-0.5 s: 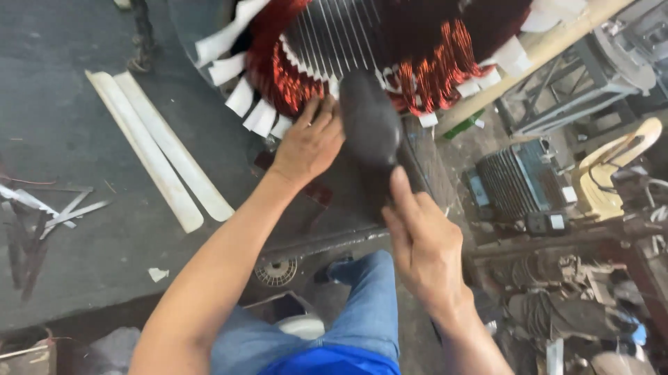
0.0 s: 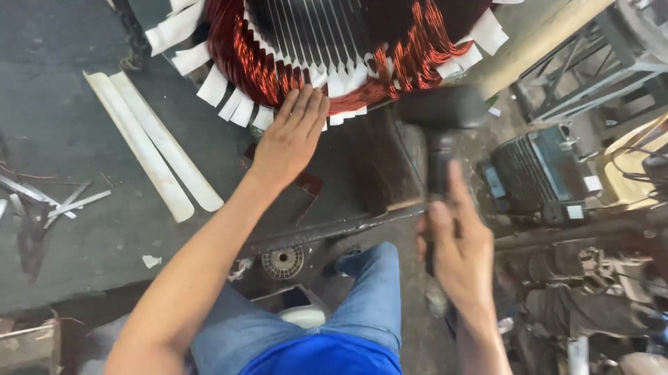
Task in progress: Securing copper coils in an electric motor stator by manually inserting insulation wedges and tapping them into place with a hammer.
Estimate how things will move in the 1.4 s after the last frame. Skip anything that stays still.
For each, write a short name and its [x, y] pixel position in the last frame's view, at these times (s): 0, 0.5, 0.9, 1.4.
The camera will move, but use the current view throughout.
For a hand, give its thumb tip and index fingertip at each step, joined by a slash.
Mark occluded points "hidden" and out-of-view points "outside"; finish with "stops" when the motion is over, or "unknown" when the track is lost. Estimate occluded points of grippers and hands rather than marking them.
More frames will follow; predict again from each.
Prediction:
black rubber mallet: [439, 156] [347, 144] [356, 137] [384, 106]
left hand: [315, 129]/[330, 107] [362, 147]/[366, 121] [348, 137]/[364, 110] [345, 133]/[358, 112]
right hand: [441, 210]/[459, 171] [349, 168]/[357, 129] [363, 176]/[358, 171] [382, 158]/[401, 120]

